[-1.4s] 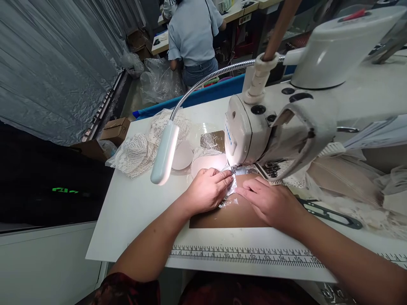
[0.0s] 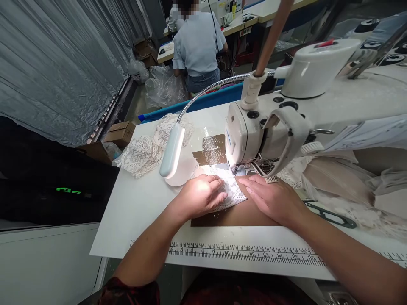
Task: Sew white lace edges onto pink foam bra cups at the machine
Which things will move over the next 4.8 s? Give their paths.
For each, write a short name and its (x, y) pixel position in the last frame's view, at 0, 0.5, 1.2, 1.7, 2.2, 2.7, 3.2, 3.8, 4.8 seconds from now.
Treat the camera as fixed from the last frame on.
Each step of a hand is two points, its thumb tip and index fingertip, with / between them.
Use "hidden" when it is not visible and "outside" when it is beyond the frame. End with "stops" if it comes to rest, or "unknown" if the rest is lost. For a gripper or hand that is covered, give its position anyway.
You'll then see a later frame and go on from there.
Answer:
pink foam bra cup with white lace: (219, 184) (222, 185) (218, 184) (217, 179) (217, 179) (214, 175) (210, 170) (207, 163) (226, 214)
black thread snips: (329, 215) (329, 215) (329, 215) (329, 215) (329, 215) (329, 215) (329, 215) (329, 215) (306, 198)
left hand: (228, 196)/(226, 184) (236, 197)/(237, 182) (224, 207)/(236, 191) (228, 185)/(217, 194) (229, 192)/(224, 196) (231, 191)/(234, 181) (224, 188)/(233, 180) (217, 176)/(226, 169) (228, 238)/(240, 234)
right hand: (252, 186)/(239, 180) (250, 194)/(240, 191) (250, 192)/(238, 188) (245, 189)/(234, 185) (245, 194)/(243, 198) (246, 195)/(242, 195) (244, 193)/(239, 191) (241, 187)/(235, 179) (315, 207)/(290, 199)

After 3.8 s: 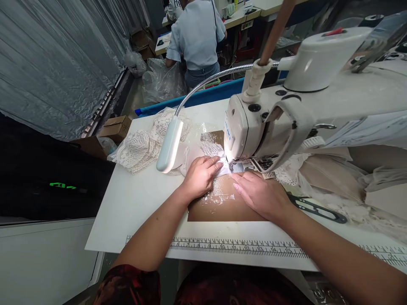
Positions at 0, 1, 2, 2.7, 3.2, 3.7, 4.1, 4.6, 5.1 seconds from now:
pink foam bra cup with white lace: (205, 158) (223, 209) (216, 217) (218, 223) (222, 222) (229, 223) (231, 230) stops
black thread snips: (319, 209) (303, 195) (241, 195) (234, 197) (243, 196) (242, 201) (247, 204) (237, 206) (242, 186)
left hand: (214, 172)/(224, 164) (225, 232)/(236, 229) (223, 195)/(225, 193) (229, 203)/(230, 200) (215, 204)/(222, 190) unknown
right hand: (238, 183)/(233, 175) (310, 203)/(285, 195) (235, 196)/(225, 186) (228, 197)/(222, 187) (229, 204)/(231, 200) (232, 203)/(224, 200) (239, 199)/(232, 194) (230, 207)/(226, 202) (237, 191)/(233, 185)

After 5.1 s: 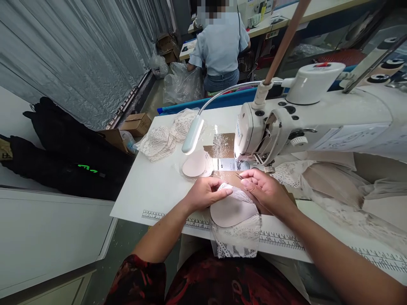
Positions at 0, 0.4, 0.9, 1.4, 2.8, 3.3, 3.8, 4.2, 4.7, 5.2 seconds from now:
pink foam bra cup with white lace: (233, 211) (246, 216) (256, 216) (259, 218) (260, 223) (260, 223) (261, 223) (261, 222) (260, 225) (263, 218)
pink foam bra cup with white lace: (196, 164) (199, 171) (206, 194) (212, 198) (214, 203) (218, 205) (219, 204) (217, 204) (217, 208) (209, 187)
black thread snips: (245, 177) (238, 210) (229, 182) (237, 181) (232, 182) (234, 182) (240, 179) (231, 182) (228, 184) (279, 200)
left hand: (231, 190)/(225, 193) (204, 167)/(203, 158) (214, 171)/(208, 177) (210, 186)/(216, 173) (227, 186)/(221, 190) (226, 186)/(221, 189) (225, 188)/(223, 187) (224, 185)/(226, 185) (226, 190)/(222, 192) (206, 173)/(205, 172)
right hand: (241, 183)/(238, 179) (249, 211)/(245, 214) (222, 186)/(224, 189) (230, 186)/(230, 191) (227, 183)/(223, 184) (226, 183)/(226, 184) (229, 179)/(227, 179) (231, 184)/(228, 184) (228, 186)/(227, 188) (265, 202)/(269, 196)

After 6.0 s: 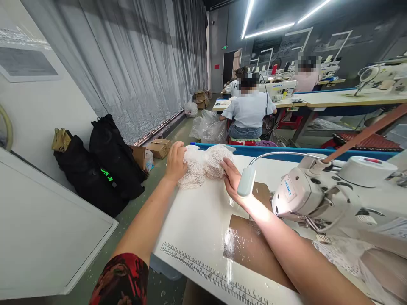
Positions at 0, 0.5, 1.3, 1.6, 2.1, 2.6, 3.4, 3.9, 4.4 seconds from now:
black thread snips: (313, 270) (294, 264) outside outside outside (261, 270) (360, 301) outside outside
pink foam bra cup with white lace: hidden hidden outside outside (237, 251) (250, 245) (248, 237) outside (276, 280)
pink foam bra cup with white lace: hidden hidden outside outside (217, 267) (223, 296) (191, 210) stops
left hand: (187, 158)/(189, 152) (212, 190)/(210, 179) outside outside (236, 235)/(236, 226) (257, 288)/(260, 270) (232, 248)/(238, 230) (260, 264)/(258, 265) outside/(282, 297)
right hand: (223, 177)/(219, 164) (295, 269)/(278, 253) outside outside outside/(302, 282) (264, 274)/(251, 270) (338, 293)/(328, 272) outside/(291, 290) outside

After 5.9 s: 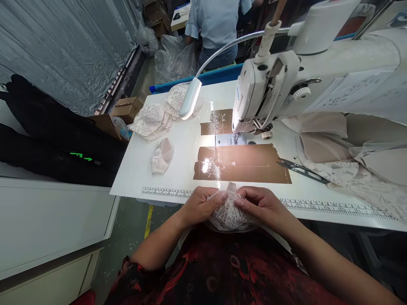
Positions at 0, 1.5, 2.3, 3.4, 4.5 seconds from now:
pink foam bra cup with white lace: (230, 211) (222, 203) (230, 201) (221, 160) (218, 143)
left hand: (224, 192)/(217, 207) (224, 199)/(222, 195) (234, 187)/(230, 189) (243, 160)/(239, 168) (231, 145)/(237, 140)
right hand: (239, 201)/(240, 206) (226, 192)/(230, 200) (233, 183)/(235, 189) (246, 158)/(242, 163) (251, 154)/(238, 151)

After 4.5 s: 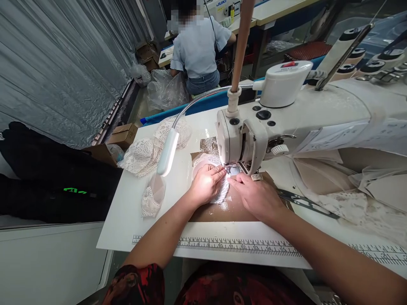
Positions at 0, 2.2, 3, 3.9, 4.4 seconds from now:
pink foam bra cup with white lace: (210, 175) (151, 202) stops
pink foam bra cup with white lace: (153, 196) (233, 231) (237, 276) (219, 244) (222, 247)
left hand: (224, 179)/(229, 171) (217, 265)/(214, 222) (214, 283)/(207, 215) (195, 236)/(201, 219) (193, 228)/(207, 235)

